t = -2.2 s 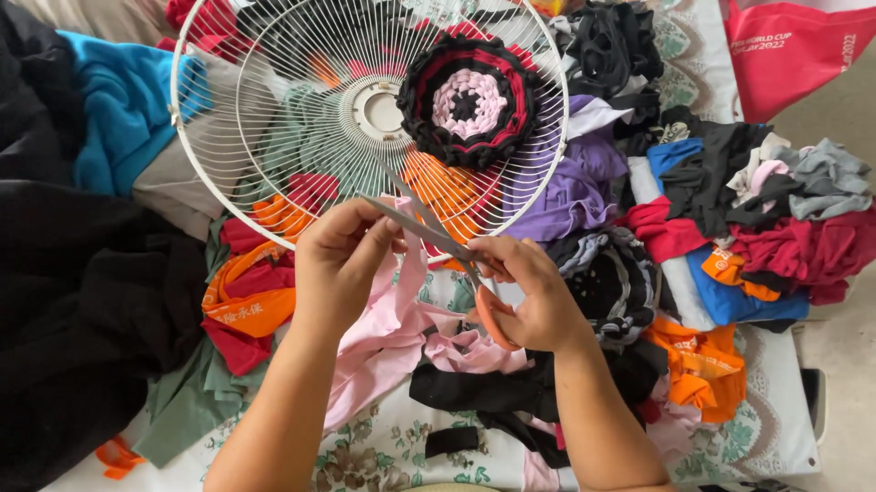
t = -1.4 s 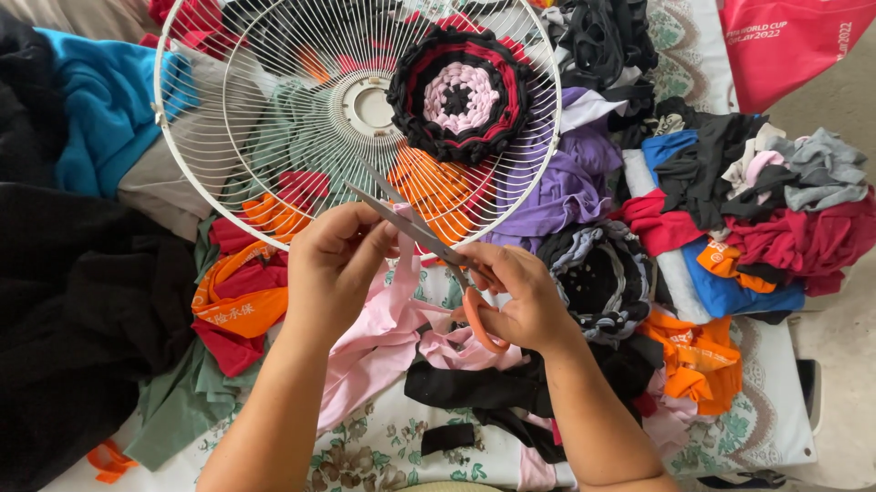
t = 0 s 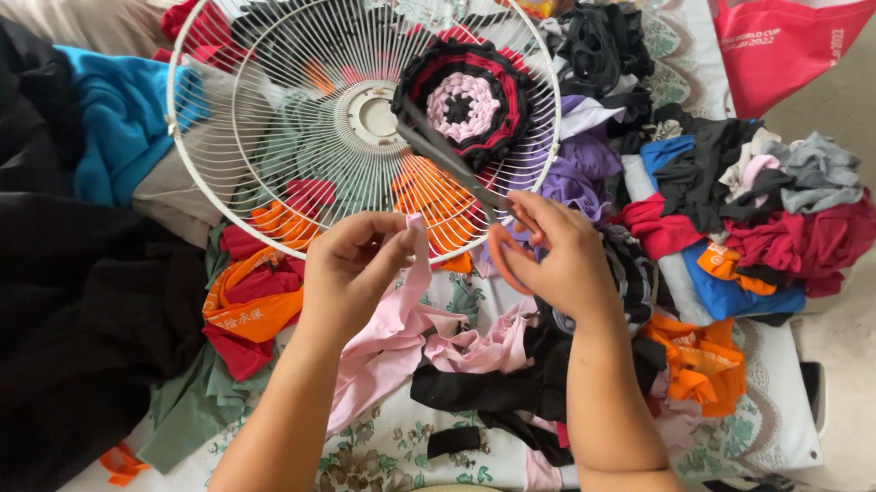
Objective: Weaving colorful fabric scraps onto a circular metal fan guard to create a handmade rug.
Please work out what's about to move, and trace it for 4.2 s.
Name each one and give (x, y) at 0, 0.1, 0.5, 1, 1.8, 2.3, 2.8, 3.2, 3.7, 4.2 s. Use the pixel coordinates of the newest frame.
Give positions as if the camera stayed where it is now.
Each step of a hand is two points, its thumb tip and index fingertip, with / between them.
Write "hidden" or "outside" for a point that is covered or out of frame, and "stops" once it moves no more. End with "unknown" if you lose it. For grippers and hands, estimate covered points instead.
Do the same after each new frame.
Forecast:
orange-handled scissors: (482, 195) (479, 214) (453, 252) (447, 254) (472, 181) stops
long pink fabric strip: (402, 303) (395, 301) (399, 300) (397, 302) (443, 276) (450, 280) (464, 291) (464, 281) (475, 268) (479, 256)
left hand: (412, 236)/(413, 233) (401, 225)/(407, 222) (393, 234)/(400, 225) (396, 231)/(402, 237) (456, 249)/(462, 245) (465, 258)/(470, 253) (460, 263)/(471, 260) (455, 263)/(446, 198) (470, 265)/(472, 252) (471, 266)/(482, 262)
right hand: (500, 250)/(505, 196) (496, 297)/(494, 229) (460, 319)/(463, 240) (452, 317)/(456, 248) (458, 266)/(467, 250) (479, 257)/(472, 255) (481, 265)/(478, 270) (502, 239)/(494, 236) (484, 256)/(479, 253) (483, 255)/(474, 250)

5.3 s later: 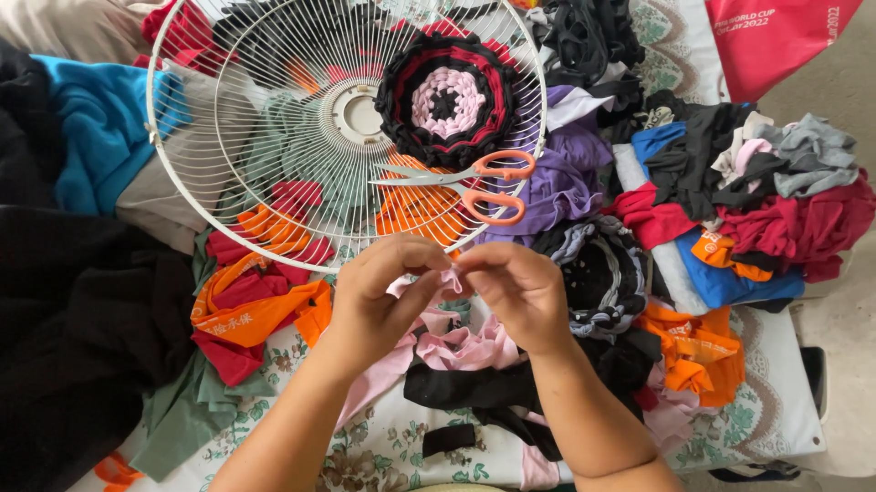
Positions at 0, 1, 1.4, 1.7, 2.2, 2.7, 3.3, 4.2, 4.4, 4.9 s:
long pink fabric strip: (446, 283) (449, 300) (449, 305) (448, 294) (445, 302) (453, 311) (467, 285) (455, 269) stops
left hand: (443, 266)/(447, 264) (447, 287)/(454, 288) (445, 292)/(451, 297) (451, 285)/(448, 286) (439, 288)/(442, 295) (442, 297)/(445, 305) (445, 293)/(454, 306) (450, 272)/(447, 265) (449, 267)/(448, 265) (445, 262)/(449, 258)
right hand: (471, 276)/(458, 268) (465, 288)/(457, 276) (469, 292)/(462, 284) (454, 293)/(452, 285) (455, 295)/(450, 283) (475, 291)/(474, 281) (499, 261)/(493, 253) (460, 270)/(451, 267) (471, 264)/(457, 259) (472, 259)/(464, 251)

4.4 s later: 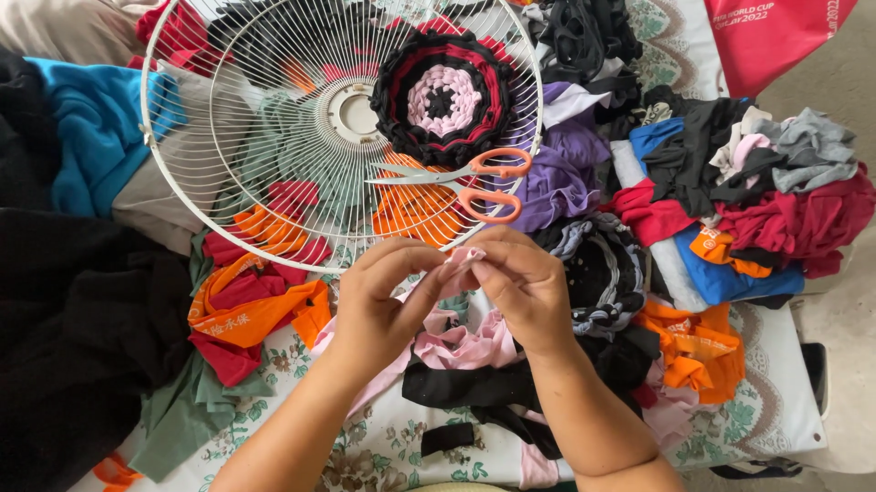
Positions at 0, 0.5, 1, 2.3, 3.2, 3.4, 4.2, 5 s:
long pink fabric strip: (458, 269) (456, 266) (444, 276) (462, 257) (464, 287) (469, 266) (470, 247) (455, 241)
left hand: (452, 267)/(450, 266) (447, 262)/(451, 258) (450, 263)/(451, 265) (400, 282)/(409, 271) (444, 296)/(418, 289) (424, 274)/(416, 279) (399, 281)/(401, 268) (265, 260)/(240, 171)
right hand: (473, 264)/(459, 259) (474, 259)/(466, 252) (460, 276)/(461, 261) (636, 198)/(629, 206) (592, 193)/(579, 188) (613, 192)/(604, 188) (630, 192)/(619, 187) (642, 187)/(628, 180)

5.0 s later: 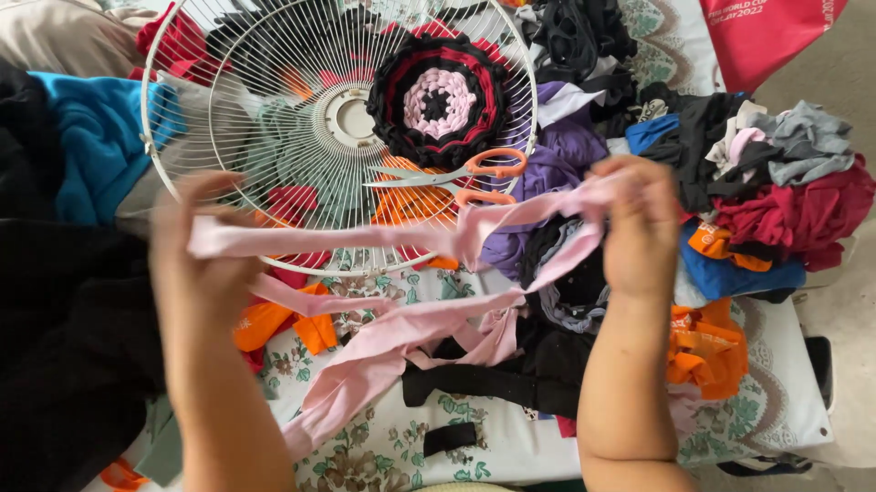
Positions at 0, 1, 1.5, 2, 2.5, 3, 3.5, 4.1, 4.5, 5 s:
long pink fabric strip: (445, 241) (463, 237) (441, 312) (503, 273) (486, 290) (492, 299) (504, 274) (503, 304) (449, 296) (475, 295)
left hand: (259, 265)/(232, 177) (252, 241)/(255, 198) (410, 319)/(416, 315) (449, 290)/(450, 307) (422, 316)/(412, 343) (487, 281)/(491, 309) (456, 310)/(468, 321) (456, 420)/(452, 448) (310, 243)/(336, 263) (363, 262)/(377, 246)
right hand: (628, 182)/(615, 176) (734, 201)/(723, 190) (474, 314)/(461, 305) (677, 201)/(645, 210) (597, 194)/(595, 197) (498, 329)/(491, 312) (588, 191)/(580, 186) (597, 177)/(600, 176) (486, 234)/(481, 234) (682, 168)/(658, 164)

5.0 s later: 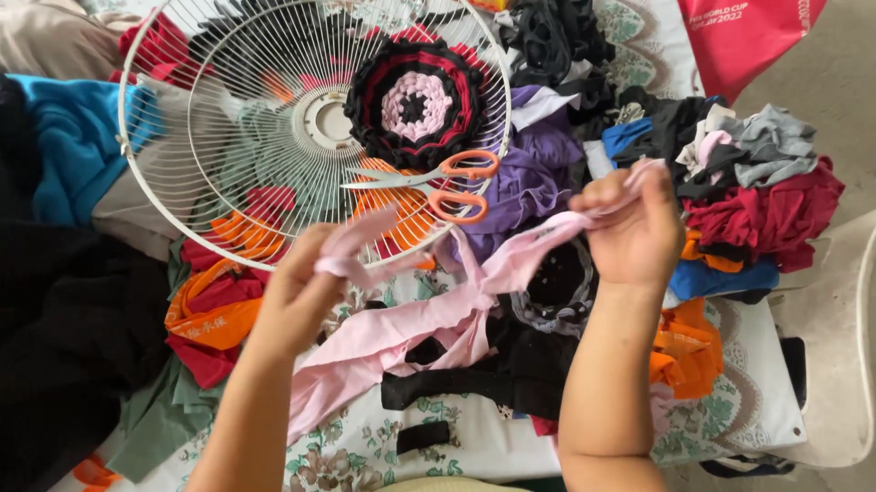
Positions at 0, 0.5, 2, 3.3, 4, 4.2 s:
long pink fabric strip: (458, 298) (328, 283) (405, 268) (431, 302) (398, 295) (387, 298)
left hand: (348, 264)/(362, 249) (101, 250)/(154, 210) (328, 307)/(312, 309) (309, 326)/(302, 365) (242, 306)/(241, 294) (296, 327)/(293, 310)
right hand: (661, 174)/(638, 169) (396, 337)/(389, 330) (494, 200)/(491, 202) (586, 185)/(593, 202) (560, 212)/(548, 225) (478, 269)/(471, 275)

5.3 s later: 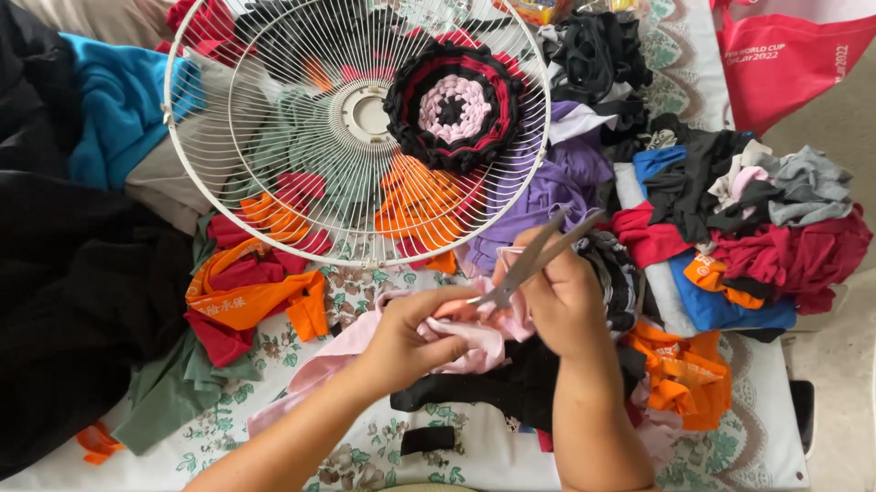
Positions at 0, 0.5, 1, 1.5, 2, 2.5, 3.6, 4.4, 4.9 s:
orange-handled scissors: (504, 290) (516, 423) (518, 449) (455, 299) hidden hidden hidden hidden hidden
long pink fabric strip: (476, 332) (459, 313) (452, 324) (492, 318) (485, 298) (494, 294) (492, 298) (500, 314) (503, 314)
left hand: (472, 343)/(481, 293) (506, 401)/(511, 388) (516, 446)/(524, 424) (435, 337)/(431, 300) (455, 280)/(460, 269) (484, 256)/(493, 237) (501, 262)/(500, 230) (511, 266)/(520, 262) (511, 261)/(515, 259)
right hand: (508, 251)/(495, 273) (553, 257)/(546, 259) (541, 256)/(538, 252) (617, 223)/(610, 221) (523, 262)/(520, 267) (524, 269)/(515, 263) (513, 270)/(518, 270) (532, 254)/(516, 250) (518, 257)/(510, 245)

